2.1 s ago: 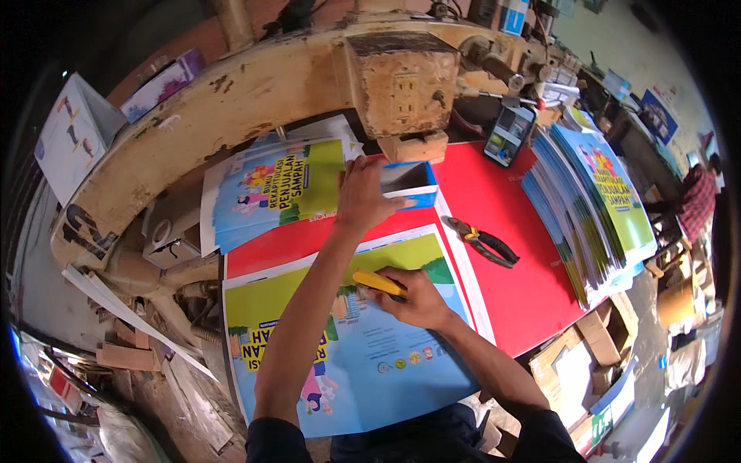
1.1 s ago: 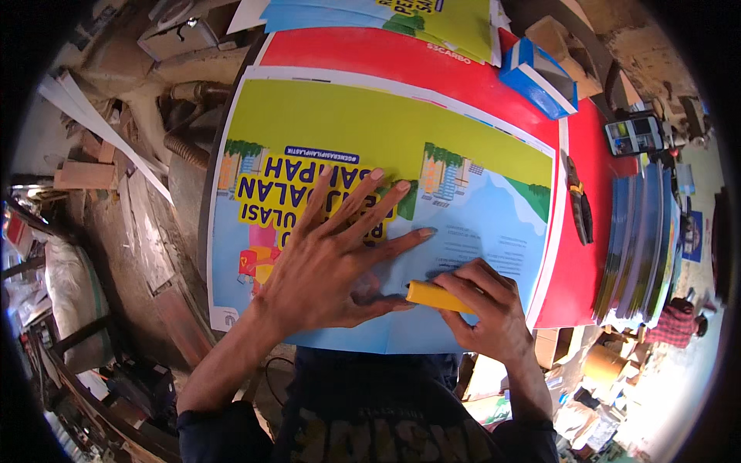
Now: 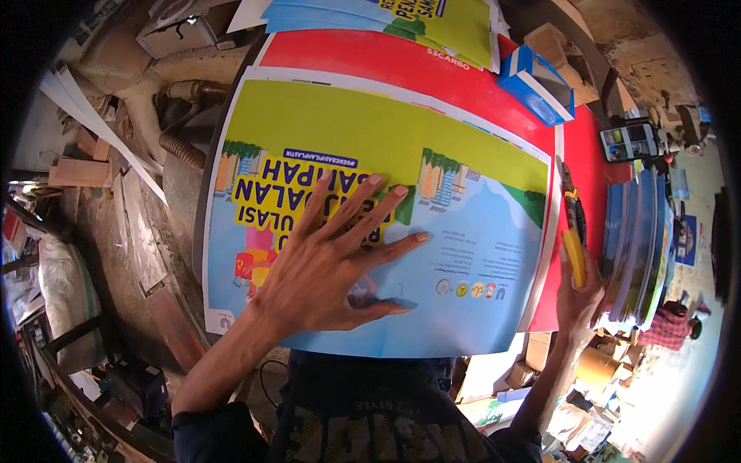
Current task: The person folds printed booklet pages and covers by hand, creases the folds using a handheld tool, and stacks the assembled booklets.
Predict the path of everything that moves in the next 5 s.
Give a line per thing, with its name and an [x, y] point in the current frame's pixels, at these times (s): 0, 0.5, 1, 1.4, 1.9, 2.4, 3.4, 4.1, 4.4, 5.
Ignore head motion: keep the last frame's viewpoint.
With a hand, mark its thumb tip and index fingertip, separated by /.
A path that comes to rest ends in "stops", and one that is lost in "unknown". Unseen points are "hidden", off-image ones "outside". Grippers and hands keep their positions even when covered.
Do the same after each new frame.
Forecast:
yellow stapler: [574, 245] [582, 268] stops
blue and green booklet: [388, 214] [408, 219] [411, 222] [409, 217] [685, 343] [404, 204] [380, 223] [362, 225] [445, 281] [367, 268]
left hand: [400, 314]/[419, 244] [393, 310]/[412, 215] [383, 312]/[388, 213] [373, 380]/[399, 325] [276, 399]/[430, 419] [437, 7]/outside [384, 319]/[401, 212] [164, 328]/[159, 304] [322, 391]/[344, 287] [259, 298]/[297, 273]
right hand: [565, 255]/[575, 242] [424, 284]/[402, 282] [393, 291]/[398, 279] [554, 86]/[552, 76] [594, 269]/[575, 194] [573, 249]/[565, 237] [397, 291]/[392, 278] [560, 89]/[558, 78] [555, 98]/[564, 99] [551, 132]/[557, 125]

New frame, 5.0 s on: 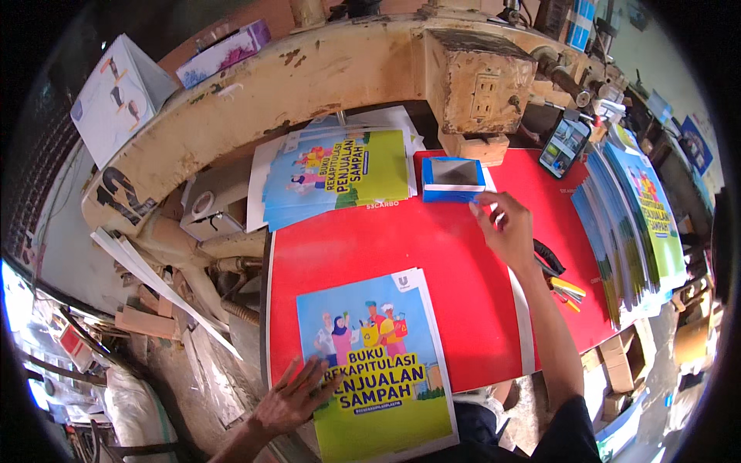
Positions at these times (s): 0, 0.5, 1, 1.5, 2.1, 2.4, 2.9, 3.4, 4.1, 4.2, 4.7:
blue and green booklet: [375, 365] [252, 259] [305, 189] [324, 174] [332, 175] stops
bundle of blue and green booklets: [648, 199] [648, 199] [648, 199] [648, 199] [648, 199] [648, 199] [645, 198] [648, 196] [684, 180] [691, 176] [438, 165]
left hand: [314, 402]/[336, 380] [234, 325]/[227, 315] [271, 214]/[273, 212] [286, 197]/[295, 200] [347, 240]/[342, 244] outside/[496, 460] outside/[479, 455] [428, 287]/[427, 278] [430, 287]/[428, 282] [423, 288]/[421, 281] [273, 293]/[233, 239]
right hand: [477, 208]/[480, 197] [473, 255]/[473, 242] [483, 269]/[483, 254] [640, 248]/[653, 246] [642, 241]/[652, 239] [648, 235]/[654, 230] [642, 238]/[653, 226] [639, 246]/[650, 215] [714, 241]/[716, 220] unknown

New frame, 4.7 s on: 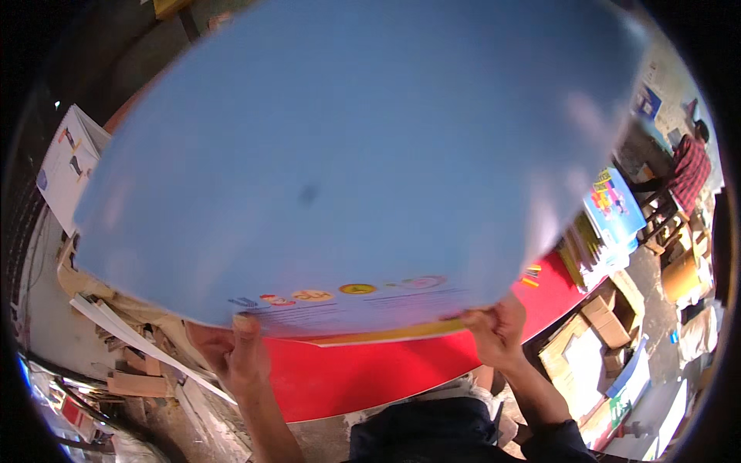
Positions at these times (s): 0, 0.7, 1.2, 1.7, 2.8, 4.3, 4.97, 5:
bundle of blue and green booklets: [359, 185] [358, 316] [372, 321] [363, 335] [394, 233] stops
blue and green booklet: hidden hidden hidden hidden [380, 329] [338, 329] [360, 338] [360, 340]
left hand: [239, 323]/[198, 281] [302, 359]/[253, 334] [336, 339]/[319, 337] [317, 357]/[299, 354] [391, 382]/[380, 341] [285, 348]/[262, 337] [316, 357]/[323, 320] [320, 357]/[320, 320]
right hand: [457, 315]/[464, 295] [415, 329]/[416, 302] [424, 334]/[427, 316] [396, 363]/[395, 329] [374, 405]/[391, 316] [319, 396]/[318, 314] [321, 405]/[343, 310] [322, 405]/[343, 309]

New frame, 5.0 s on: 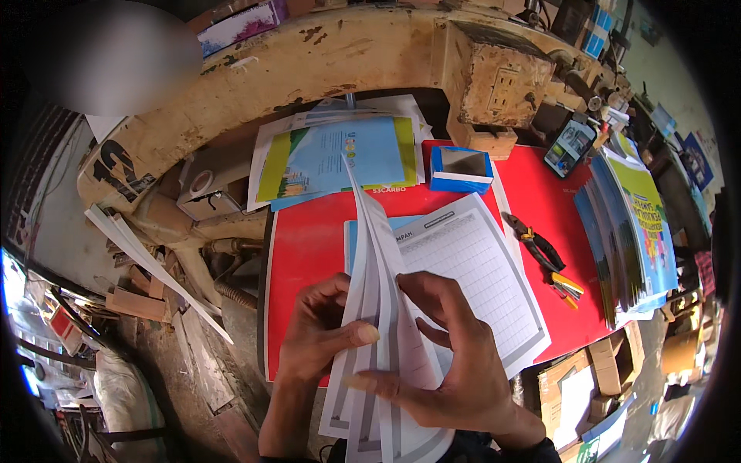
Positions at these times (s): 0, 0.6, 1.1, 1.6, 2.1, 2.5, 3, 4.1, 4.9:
blue and green booklet: [423, 318] [408, 306] [398, 315] [393, 312] [395, 308] [402, 306] [402, 306] [392, 312] [385, 314]
left hand: [368, 329]/[371, 286] [332, 315]/[313, 295] [313, 309]/[288, 271] [287, 302]/[281, 277] [214, 306]/[234, 287] [228, 329]/[235, 318] [393, 350]/[392, 321] [308, 346]/[257, 318] [296, 335]/[263, 318]
right hand: [361, 384]/[404, 280] [432, 334]/[458, 240] [507, 312]/[521, 290] [328, 419]/[319, 397] [333, 415]/[328, 394] [516, 237]/[529, 222] [569, 161]/[583, 141] [575, 165]/[584, 147] [562, 191]/[568, 187]

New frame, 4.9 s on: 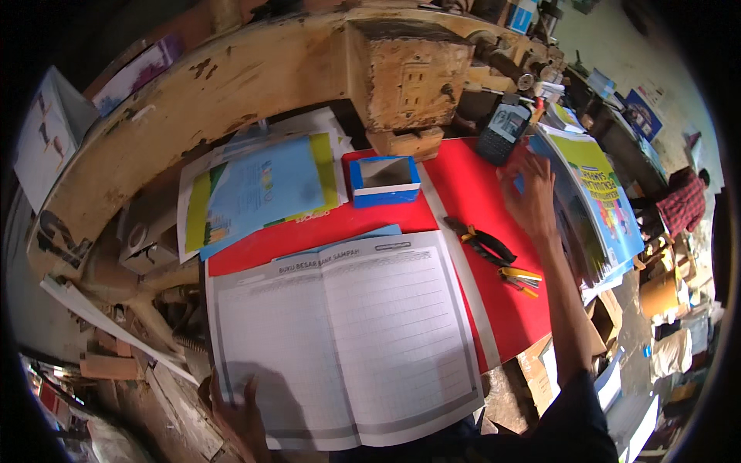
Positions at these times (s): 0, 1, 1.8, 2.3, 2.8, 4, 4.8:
yellow stapler: [521, 280] [521, 280] [521, 280] [521, 280] [509, 277] [354, 307] [340, 308]
blue and green booklet: [338, 341] [340, 357] [344, 350] [356, 347] [352, 346] [323, 353] [323, 353]
left hand: [255, 380]/[219, 368] [312, 381]/[302, 366] [370, 385]/[360, 340] [378, 386]/[360, 340] [385, 386]/[368, 338] [174, 307]/[175, 301] [185, 272]/[186, 269]
right hand: [504, 179]/[511, 173] [393, 329]/[429, 235] [487, 304]/[494, 289] [507, 255]/[518, 244] [504, 275]/[494, 265] [337, 321]/[355, 305] [337, 312]/[337, 297]

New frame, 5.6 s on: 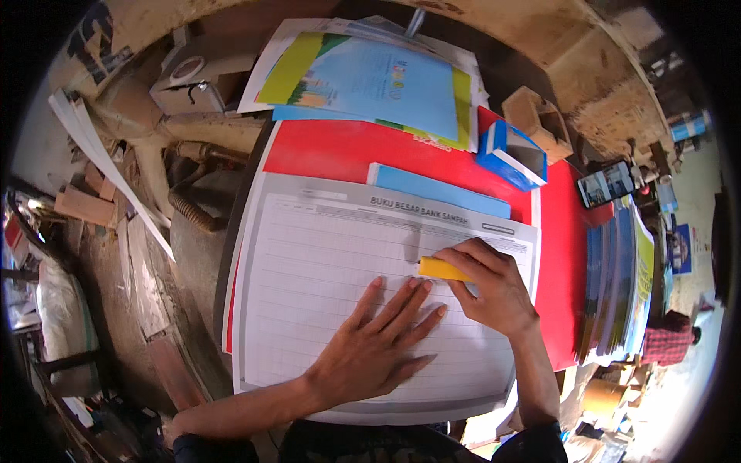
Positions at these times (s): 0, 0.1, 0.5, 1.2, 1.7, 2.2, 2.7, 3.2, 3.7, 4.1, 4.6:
yellow stapler: [447, 270] [450, 269] [452, 268] [448, 256] [449, 269] [453, 269] [444, 268] [438, 279] [499, 291] [437, 340] [439, 341]
blue and green booklet: [394, 295] [394, 296] [392, 293] [386, 298] [385, 292] [386, 294] [387, 296] [384, 294] [387, 286] [389, 282] [380, 279]
right hand: [450, 278]/[441, 257] [451, 279]/[442, 256] [454, 277]/[443, 254] [432, 266]/[431, 257] [445, 278]/[436, 254] [448, 277]/[436, 256] [439, 278]/[433, 252] [425, 298]/[420, 274] [477, 300]/[485, 269] [433, 348]/[428, 325] [443, 344]/[429, 326]

